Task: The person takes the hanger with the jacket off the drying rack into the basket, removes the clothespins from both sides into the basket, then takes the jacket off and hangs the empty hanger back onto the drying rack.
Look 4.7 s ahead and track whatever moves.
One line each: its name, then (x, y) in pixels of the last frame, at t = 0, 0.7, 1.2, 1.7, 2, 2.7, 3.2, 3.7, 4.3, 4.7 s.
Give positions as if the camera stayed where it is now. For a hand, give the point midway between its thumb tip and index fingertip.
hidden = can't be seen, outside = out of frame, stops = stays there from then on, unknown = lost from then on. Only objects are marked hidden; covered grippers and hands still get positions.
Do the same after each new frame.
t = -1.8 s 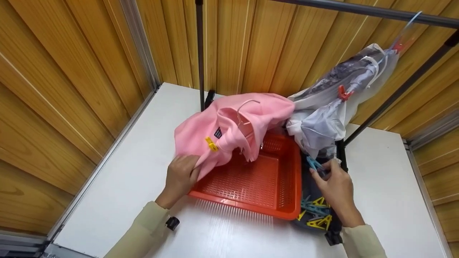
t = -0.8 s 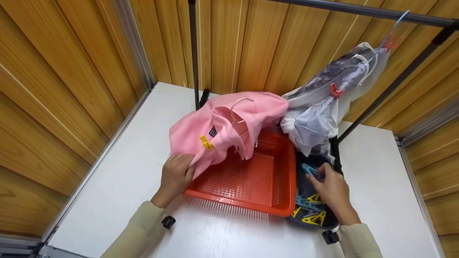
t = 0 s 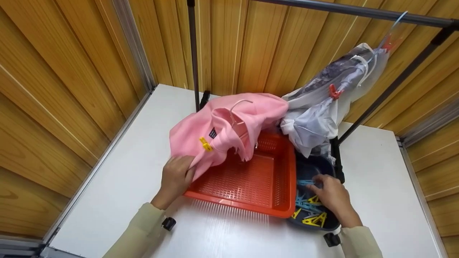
blue clothespin: (306, 183) (303, 192) stops
right hand: (314, 186) (311, 193) (311, 195) (312, 195) (313, 188) (313, 177) (311, 172) (305, 171) (300, 168) (297, 166)

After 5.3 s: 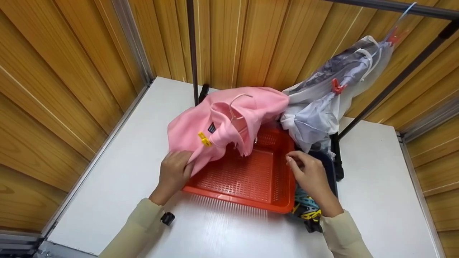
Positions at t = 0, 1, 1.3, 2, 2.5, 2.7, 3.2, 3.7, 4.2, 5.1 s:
right hand: (291, 160) (279, 155) (277, 153) (266, 151) (259, 150) (256, 150) (249, 151) (243, 151) (238, 152) (229, 150)

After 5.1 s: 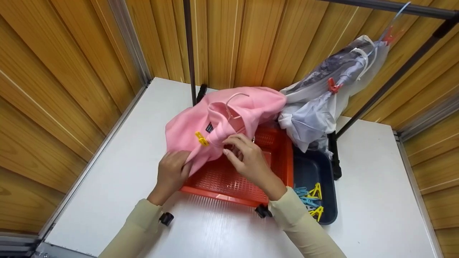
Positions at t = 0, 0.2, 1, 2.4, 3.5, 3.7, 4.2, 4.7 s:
yellow clothespin: (202, 138) (202, 138) (202, 138) (201, 139) (207, 149) (208, 149) (207, 150) (205, 143)
right hand: (227, 149) (225, 150) (216, 145) (205, 146) (205, 151) (205, 150) (205, 152) (204, 154)

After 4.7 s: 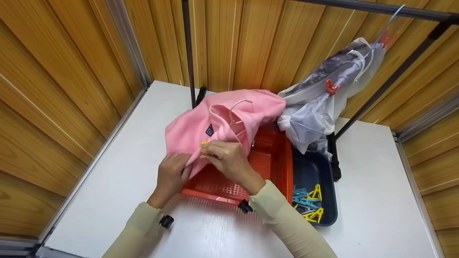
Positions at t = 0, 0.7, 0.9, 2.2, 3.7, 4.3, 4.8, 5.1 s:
yellow clothespin: (204, 145) (207, 148) (209, 151) (227, 150) (261, 155) (277, 157) (287, 163) (295, 167)
right hand: (204, 156) (207, 154) (210, 153) (225, 152) (261, 154) (276, 154) (287, 157) (292, 163)

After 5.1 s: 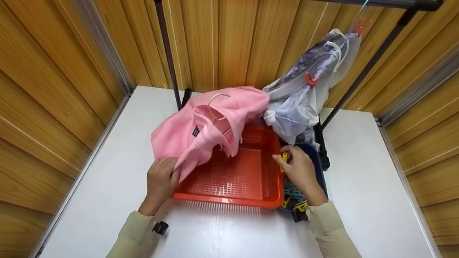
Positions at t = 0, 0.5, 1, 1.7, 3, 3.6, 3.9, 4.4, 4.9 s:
pink jacket: (205, 125) (205, 126) (205, 125) (205, 126) (216, 131) stops
pink wire hanger: (212, 115) (212, 116) (213, 115) (213, 115) (254, 163) (256, 162) (256, 162) (258, 160) (261, 158)
yellow clothespin: (284, 161) (288, 164) (289, 172) hidden hidden hidden hidden hidden hidden
left hand: (184, 165) (184, 165) (184, 165) (184, 165) (207, 168) (216, 164) (214, 163) (211, 162) (210, 161)
right hand: (281, 157) (288, 163) (290, 174) (292, 162) (262, 166) (266, 173) (270, 179) (272, 178) (275, 175)

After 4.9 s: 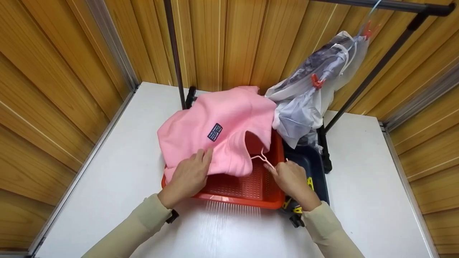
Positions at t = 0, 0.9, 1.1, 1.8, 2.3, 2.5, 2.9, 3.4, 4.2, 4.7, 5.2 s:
pink wire hanger: (263, 158) (270, 153) (270, 152) (276, 151) (277, 150) (277, 150) (276, 169) (270, 167) (259, 166) (259, 166) (255, 163)
left hand: (212, 160) (209, 157) (209, 157) (208, 158) (207, 159) (206, 160) (201, 156) (204, 161) (230, 174) (232, 180) (225, 174)
right hand: (276, 176) (284, 171) (285, 171) (292, 168) (293, 167) (294, 166) (306, 170) (305, 171) (300, 173) (301, 172) (292, 166)

